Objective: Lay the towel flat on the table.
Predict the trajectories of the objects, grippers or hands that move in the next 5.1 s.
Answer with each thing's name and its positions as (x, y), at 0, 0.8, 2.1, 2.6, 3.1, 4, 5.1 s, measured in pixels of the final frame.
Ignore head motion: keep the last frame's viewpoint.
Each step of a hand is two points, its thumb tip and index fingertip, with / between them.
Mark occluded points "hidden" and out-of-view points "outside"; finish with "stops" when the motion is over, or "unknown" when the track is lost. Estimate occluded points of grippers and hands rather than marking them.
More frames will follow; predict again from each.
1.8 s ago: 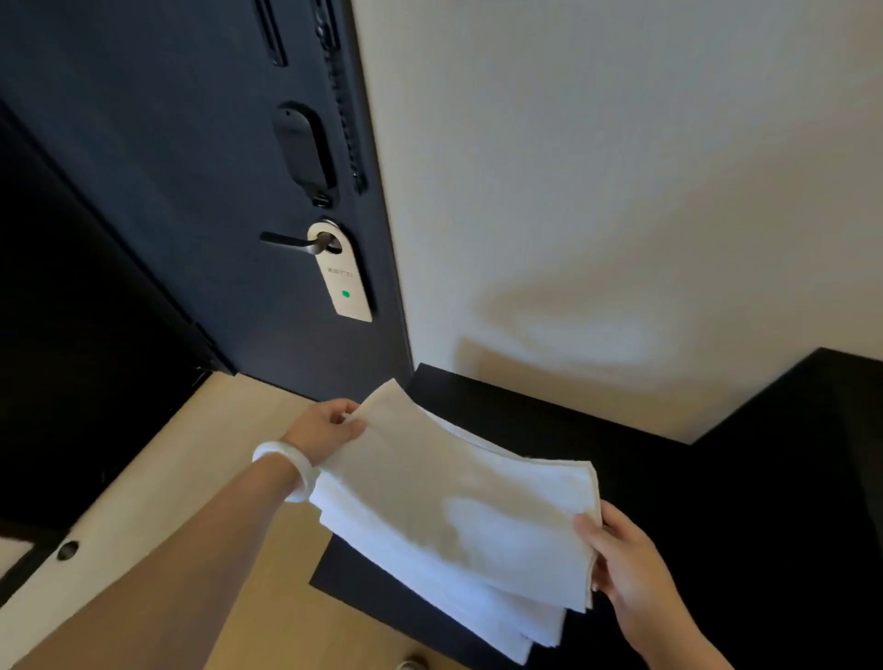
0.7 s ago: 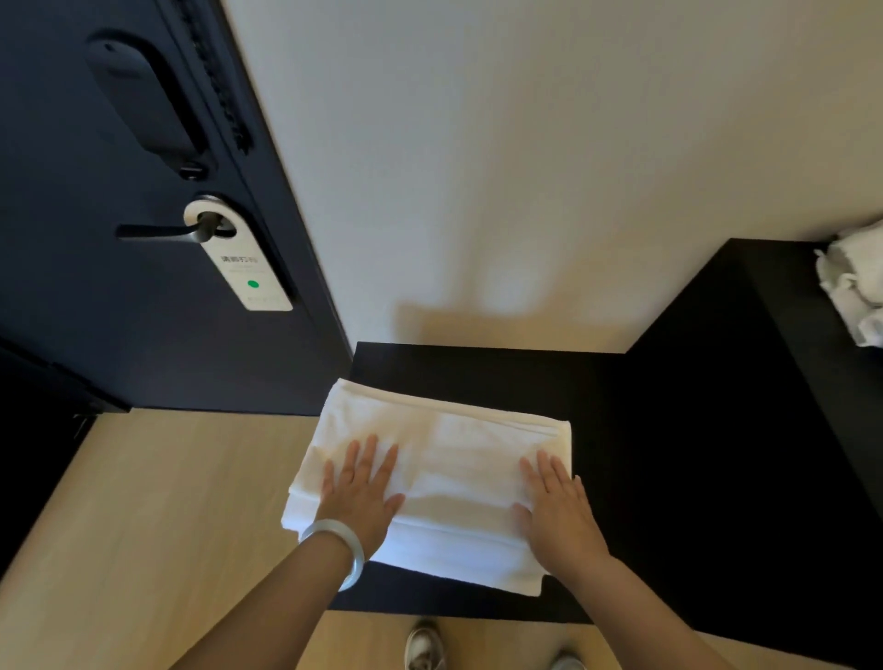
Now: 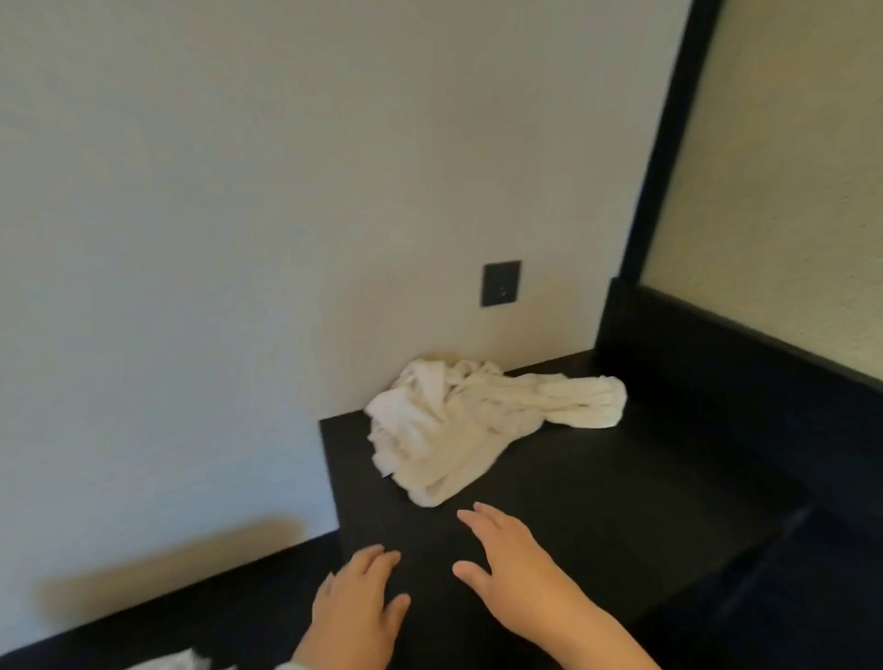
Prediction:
off-white hand towel with faint stain: (549, 398) (549, 398) (535, 413) (548, 358) (536, 417) (559, 409) (563, 441)
left hand: (413, 585)/(406, 534) (490, 415)/(464, 388) (496, 461)/(481, 443) (486, 319)/(486, 321) (511, 373)/(492, 370) (564, 380)/(563, 379) (530, 411)/(511, 407)
right hand: (452, 554)/(455, 493) (568, 432)/(569, 401) (535, 447)/(538, 435) (601, 299)/(603, 296) (559, 381)/(542, 338) (581, 387)/(572, 371) (644, 404)/(644, 395)

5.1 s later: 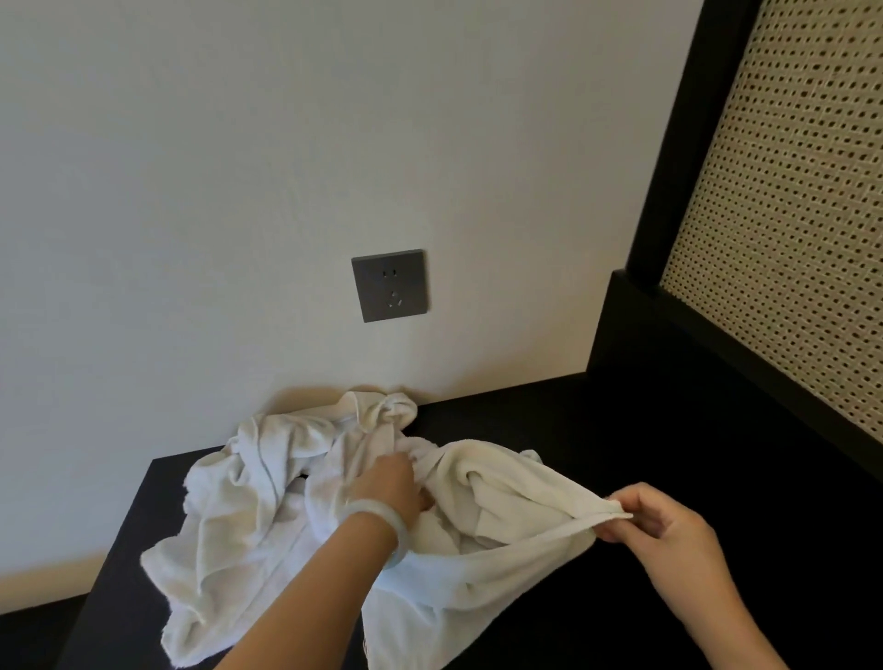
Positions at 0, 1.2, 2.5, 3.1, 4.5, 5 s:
off-white hand towel with faint stain: (476, 539) (409, 387) (352, 305) (413, 531) (438, 625) (438, 625)
left hand: (427, 488)/(407, 474) (1, 299)/(55, 302) outside outside outside outside/(308, 614)
right hand: (598, 527)/(595, 520) (558, 304)/(573, 295) (600, 151)/(630, 128) outside outside/(435, 643) (415, 648)/(419, 554)

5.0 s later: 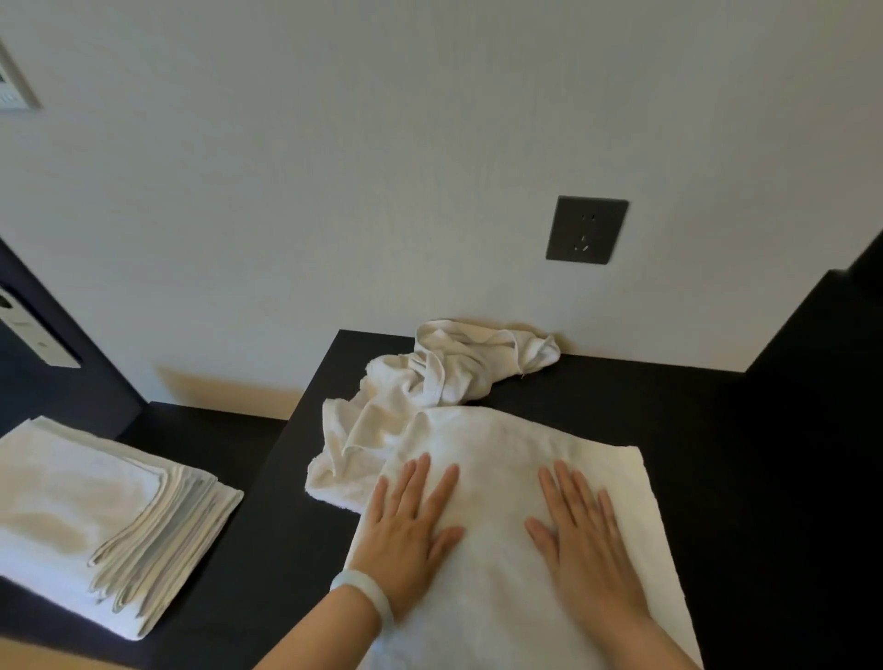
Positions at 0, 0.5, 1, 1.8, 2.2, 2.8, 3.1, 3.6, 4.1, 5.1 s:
off-white hand towel with faint stain: (508, 546) (508, 546) (508, 546) (520, 532) (524, 542) (530, 542) (530, 545) (529, 542) (533, 535) (531, 530)
fluffy white towel: (362, 439) (363, 431) (407, 376) (392, 365) stops
crumpled cream towel: (455, 359) (455, 357) (450, 339) (434, 336) stops
left hand: (457, 521)/(455, 470) (386, 437)/(409, 417) (359, 322)/(345, 308) (417, 388)/(414, 391) (412, 401)/(410, 402) (403, 412)/(411, 412) (411, 419)/(413, 427) (421, 406)/(420, 414) (429, 392)/(422, 392) (428, 377)/(428, 388)
right hand: (545, 522)/(551, 463) (530, 518)/(546, 462) (523, 521)/(535, 470) (529, 517)/(544, 467) (625, 451)/(630, 429) (640, 448)/(638, 442) (645, 447)/(634, 445) (641, 446)/(632, 442) (649, 447)/(638, 444) (647, 451)/(638, 446)

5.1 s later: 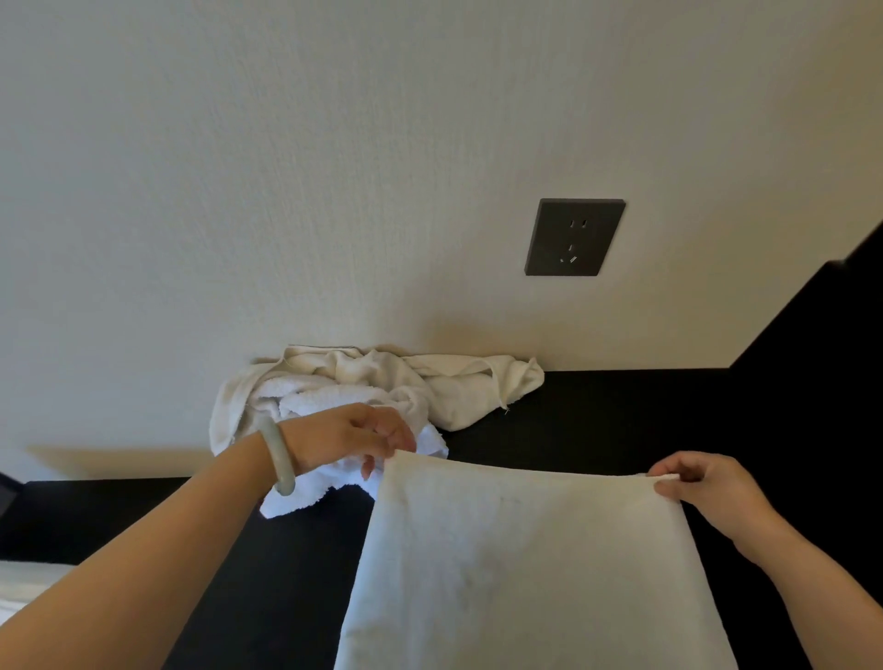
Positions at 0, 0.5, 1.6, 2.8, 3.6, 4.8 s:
off-white hand towel with faint stain: (531, 577) (513, 588) (513, 588) (513, 588) (513, 588) (516, 604)
left hand: (401, 452)/(403, 468) (373, 454)/(388, 435) (387, 568)/(370, 515) outside/(376, 664) outside outside
right hand: (658, 485)/(649, 482) (686, 488)/(667, 473) (615, 551)/(637, 498) outside/(662, 651) outside outside

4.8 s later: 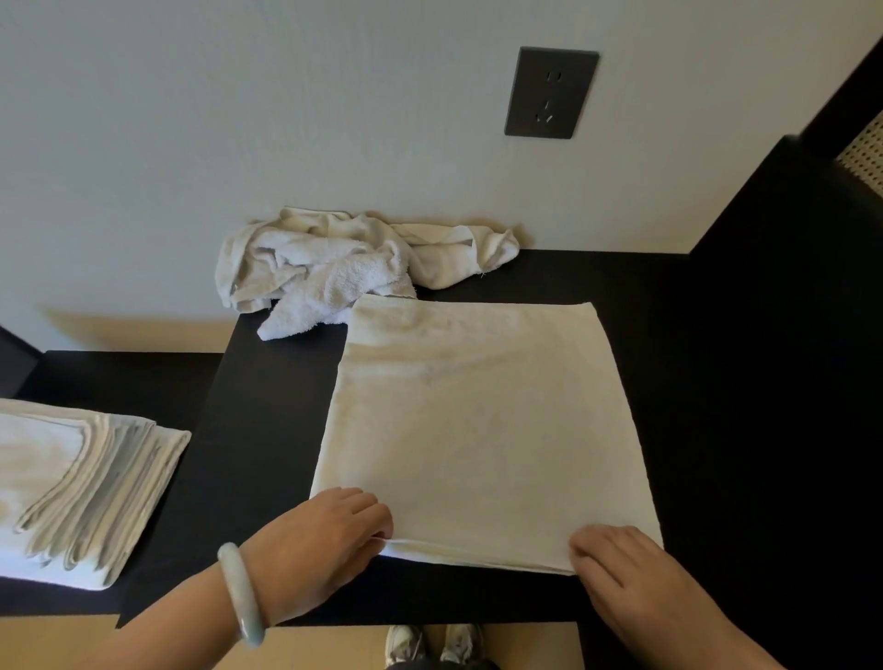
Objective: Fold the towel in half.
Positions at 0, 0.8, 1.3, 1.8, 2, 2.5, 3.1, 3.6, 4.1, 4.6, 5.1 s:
off-white hand towel with faint stain: (480, 431) (484, 429) (487, 413) (491, 408) (483, 411) (479, 441) stops
left hand: (395, 555)/(404, 536) (347, 416)/(341, 420) (360, 327)/(356, 342) (355, 320)/(355, 337) (358, 319)/(358, 338) (342, 362)/(346, 380) (400, 376)/(398, 349) (429, 411)/(413, 385) (385, 404)/(351, 377) (388, 440)/(373, 402) (434, 407)/(415, 370)
right hand: (584, 570)/(576, 568) (611, 441)/(612, 445) (609, 357)/(609, 361) (619, 335)/(617, 343) (606, 342)/(609, 354) (609, 373)/(612, 383) (563, 366)/(578, 347) (516, 404)/(534, 375) (544, 391)/(579, 359) (572, 430)/(586, 387) (478, 429)/(483, 388)

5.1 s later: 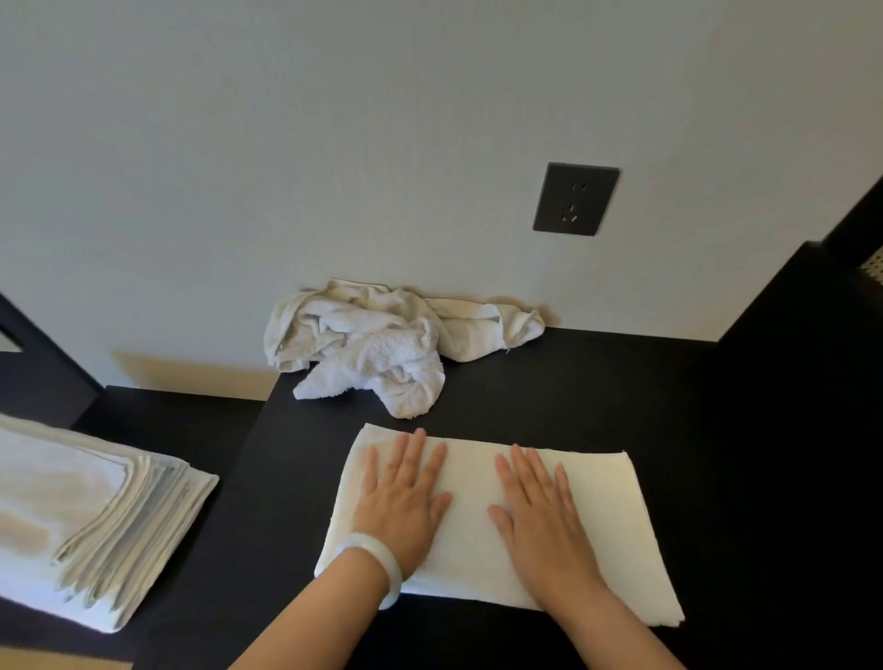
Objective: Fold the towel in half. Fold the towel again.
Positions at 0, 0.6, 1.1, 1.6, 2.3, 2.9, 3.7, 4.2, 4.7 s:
off-white hand towel with faint stain: (490, 522) (490, 522) (480, 532) (330, 512) outside (21, 484) (20, 463) stops
fluffy white towel: (379, 359) (379, 359) (379, 359) (379, 359) (379, 359) (379, 359) (379, 359) (379, 359) (410, 371)
left hand: (451, 483)/(436, 441) (368, 486)/(330, 448) (330, 522)/(341, 516) (172, 514)/(183, 507) outside outside (2, 514)/outside (132, 413)/(148, 372) (392, 373)/(386, 318)
right hand: (494, 509)/(502, 465) (632, 523)/(661, 488) (582, 502)/(586, 497) (419, 451)/(416, 439) (72, 463)/(95, 438) (103, 504)/(112, 490) (45, 520)/(86, 473) (231, 376)/(258, 336) (451, 359)/(440, 351)

